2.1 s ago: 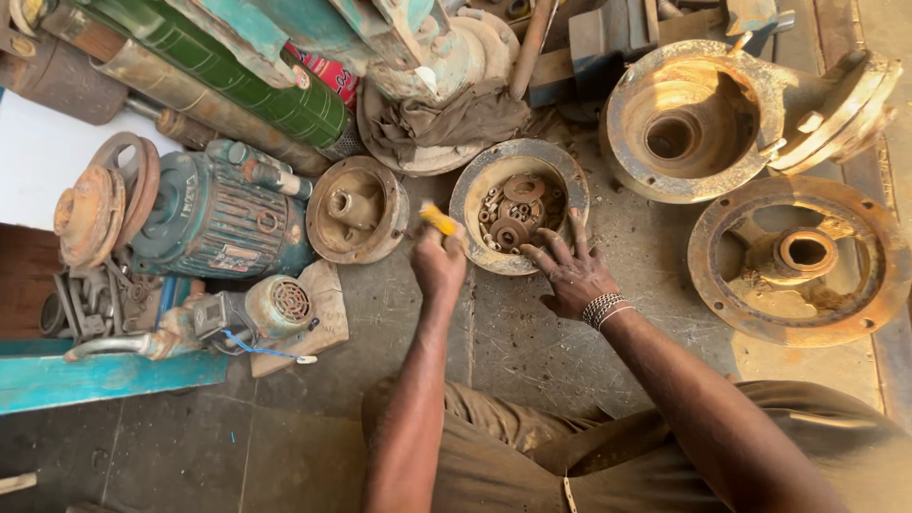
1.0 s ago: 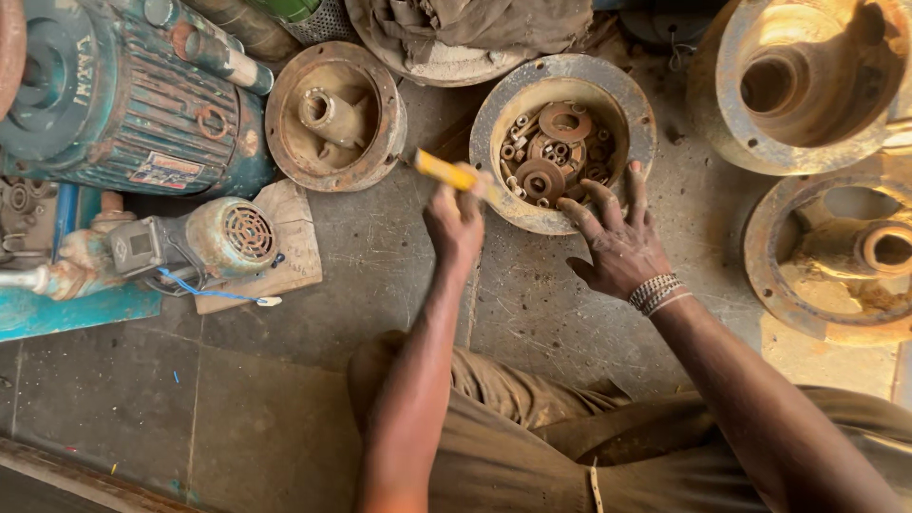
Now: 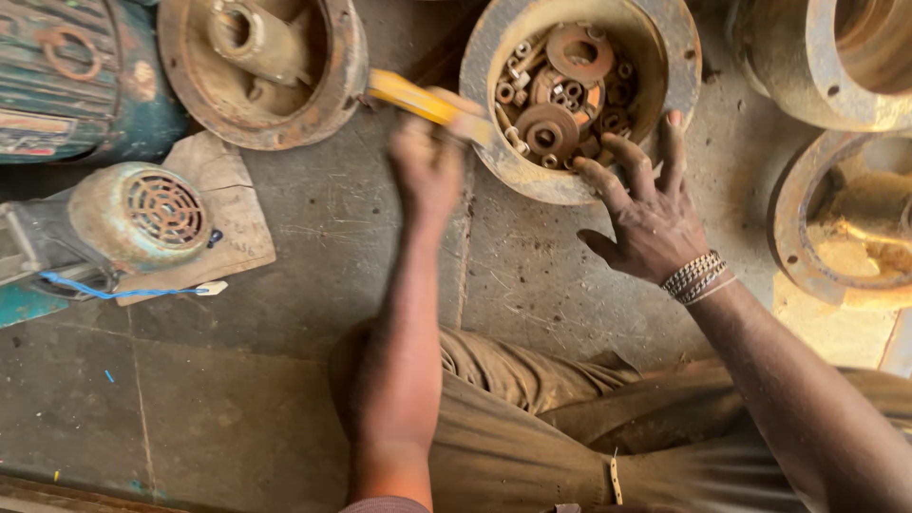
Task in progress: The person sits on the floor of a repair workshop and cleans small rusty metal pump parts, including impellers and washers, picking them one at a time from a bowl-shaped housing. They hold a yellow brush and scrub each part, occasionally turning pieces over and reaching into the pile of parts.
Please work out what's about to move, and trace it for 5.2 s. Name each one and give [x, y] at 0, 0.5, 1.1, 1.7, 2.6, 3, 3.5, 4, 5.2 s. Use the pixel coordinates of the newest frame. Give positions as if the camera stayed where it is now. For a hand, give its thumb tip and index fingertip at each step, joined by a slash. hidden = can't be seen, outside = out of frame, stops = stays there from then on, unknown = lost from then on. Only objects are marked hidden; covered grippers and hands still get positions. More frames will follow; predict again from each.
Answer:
yellow metal chisel: [428, 107] [404, 130] [420, 181] [416, 191] [436, 152] [426, 148] [416, 135] [428, 131] [432, 133]
left hand: [459, 111]/[469, 116] [440, 136]/[449, 124] [452, 164]/[441, 148] [455, 158]/[440, 140] [471, 149]/[457, 131] [464, 139]/[454, 120] [448, 129]/[437, 118] [455, 123]/[437, 132] [461, 126]/[444, 127]
right hand: [583, 240]/[578, 163] [579, 245]/[573, 170] [574, 246]/[566, 171] [573, 241]/[568, 165] [570, 236]/[561, 160] [560, 225]/[546, 148] [552, 221]/[538, 144] [545, 223]/[528, 146] [546, 224]/[532, 150]

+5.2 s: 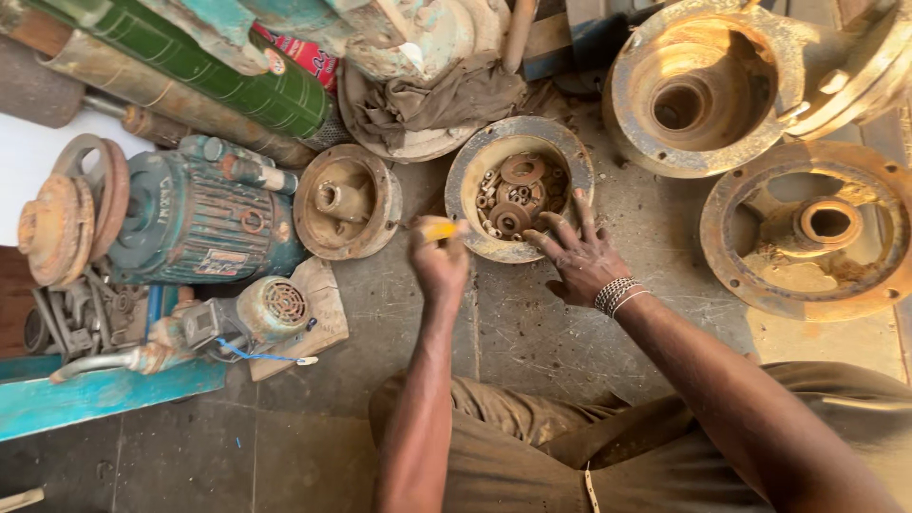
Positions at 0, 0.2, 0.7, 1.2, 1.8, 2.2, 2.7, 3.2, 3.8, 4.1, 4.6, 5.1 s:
yellow metal chisel: [445, 229] [435, 233] [432, 244] [436, 248] [446, 240] [450, 253] [450, 256] [456, 264] [422, 256] [446, 256] [444, 264] [439, 271]
left hand: [463, 222]/[452, 224] [454, 227]/[443, 231] [458, 231]/[446, 241] [460, 234]/[448, 242] [464, 232]/[450, 240] [467, 241]/[451, 248] [466, 243]/[451, 248] [468, 259]/[458, 257] [452, 244]/[444, 241] [461, 247]/[451, 242] [462, 251]/[453, 247] [464, 257]/[454, 252]

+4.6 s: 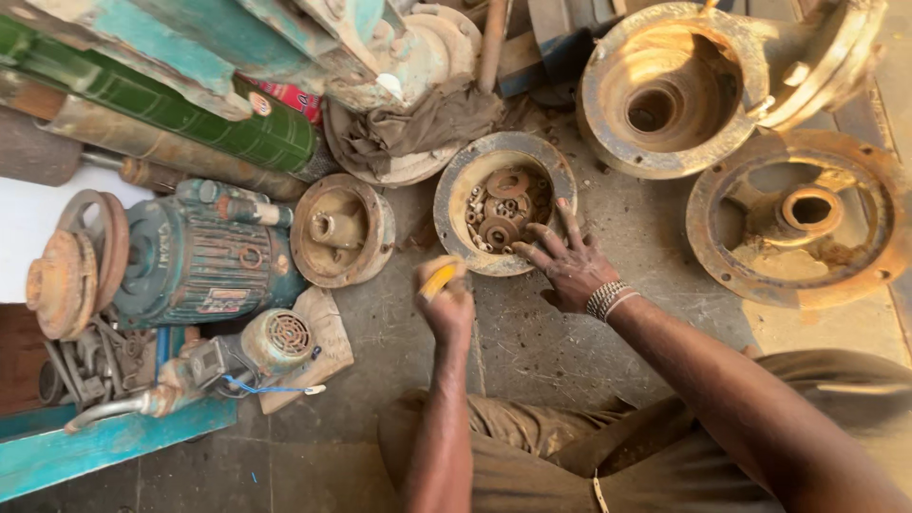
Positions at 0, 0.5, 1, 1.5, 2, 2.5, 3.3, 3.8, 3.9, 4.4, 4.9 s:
yellow metal chisel: [440, 278] [437, 285] [439, 275] [437, 268] [441, 277] [433, 270] [432, 263] [436, 253] [425, 261] [423, 266] [435, 276]

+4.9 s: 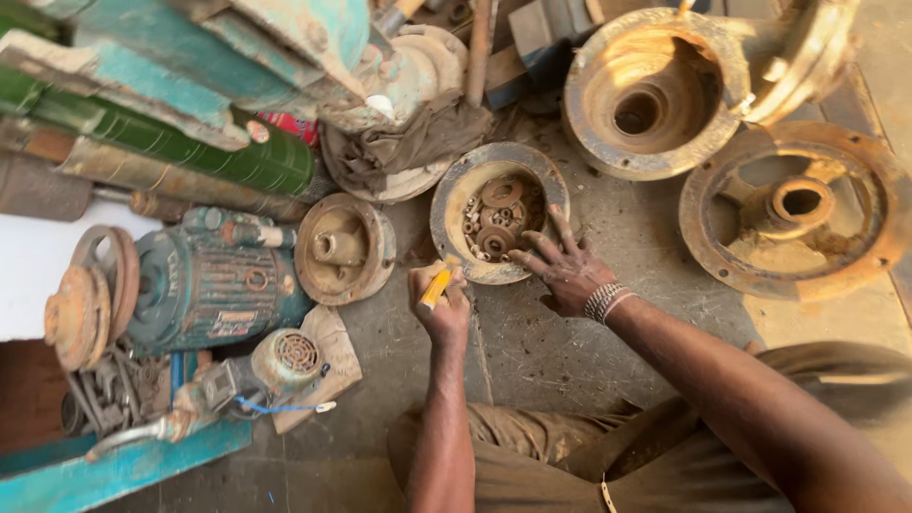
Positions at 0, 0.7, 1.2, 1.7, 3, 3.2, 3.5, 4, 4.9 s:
yellow metal chisel: [437, 285] [427, 284] [434, 274] [420, 278] [449, 274] [433, 278] [450, 265] [448, 276] [434, 286]

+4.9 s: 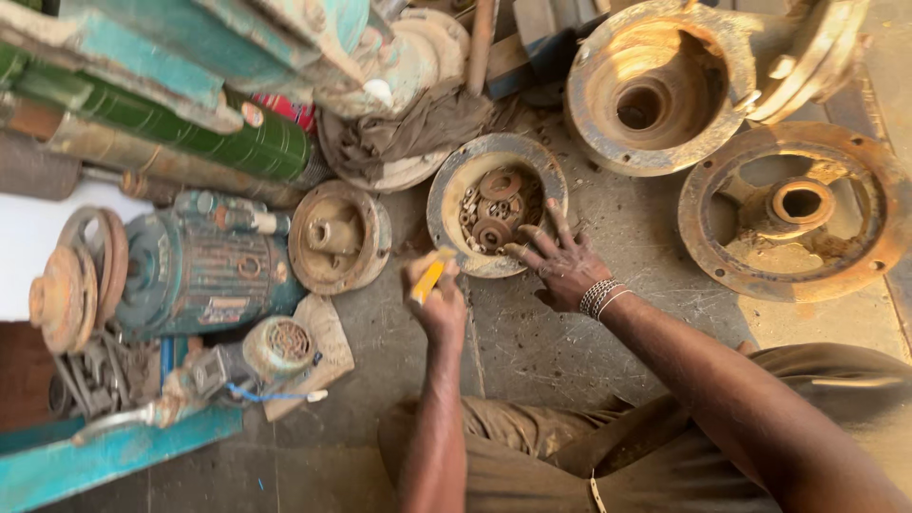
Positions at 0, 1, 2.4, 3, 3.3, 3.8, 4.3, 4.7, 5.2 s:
yellow metal chisel: [429, 278] [425, 283] [552, 271] [515, 226] [540, 216] [543, 208] [538, 216] [533, 220] [542, 216]
left hand: [449, 262]/[438, 261] [448, 265]/[438, 264] [546, 294]/[535, 276] [513, 252]/[505, 228] [525, 242]/[514, 217] [522, 246]/[517, 222] [518, 245]/[514, 223] [494, 228]/[523, 226] [477, 227]/[531, 249]
right hand: [542, 296]/[508, 246] [540, 295]/[506, 247] [538, 290]/[528, 271] [493, 237]/[510, 221] [510, 218]/[521, 208] [522, 211]/[534, 204] [514, 220]/[525, 211] [510, 223]/[524, 214] [521, 224]/[533, 210]

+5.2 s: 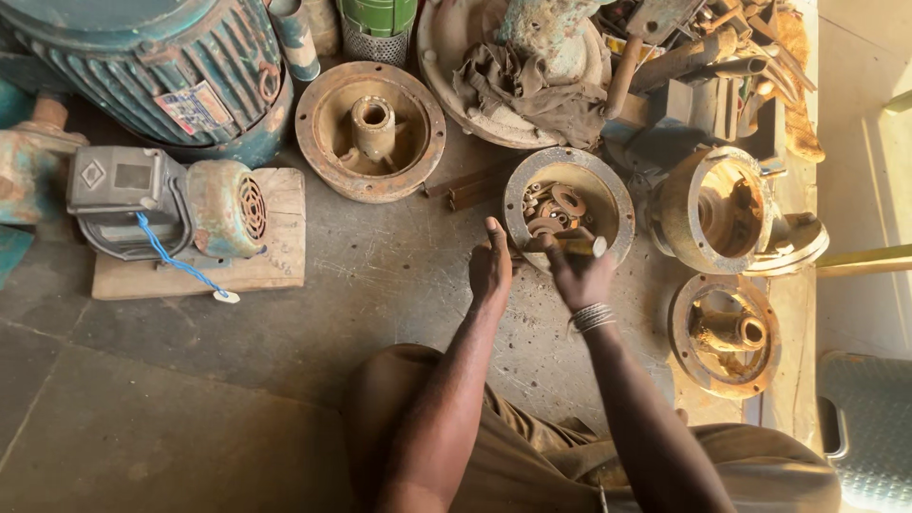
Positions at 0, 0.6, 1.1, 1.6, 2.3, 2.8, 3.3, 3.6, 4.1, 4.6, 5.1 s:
yellow metal chisel: [573, 247] [592, 243] [590, 248] [575, 244] [575, 236] [574, 243] [570, 242] [582, 238] [601, 236] [608, 238] [611, 237]
left hand: [489, 218]/[510, 265] [490, 221]/[516, 258] [489, 218]/[518, 253] [493, 215]/[510, 258] [496, 217]/[508, 261] [497, 216]/[507, 262] [496, 215]/[519, 256] [501, 217]/[516, 257] [510, 220]/[516, 228] [512, 219]/[523, 239] [509, 218]/[516, 228]
right hand: [554, 242]/[563, 237] [559, 232]/[571, 227] [555, 234]/[564, 232] [549, 237]/[561, 233] [551, 231]/[569, 227] [555, 238]/[579, 229] [553, 238]/[572, 231] [556, 234]/[571, 229] [565, 227]/[587, 224] [571, 226]/[583, 219] [575, 220]/[584, 218]

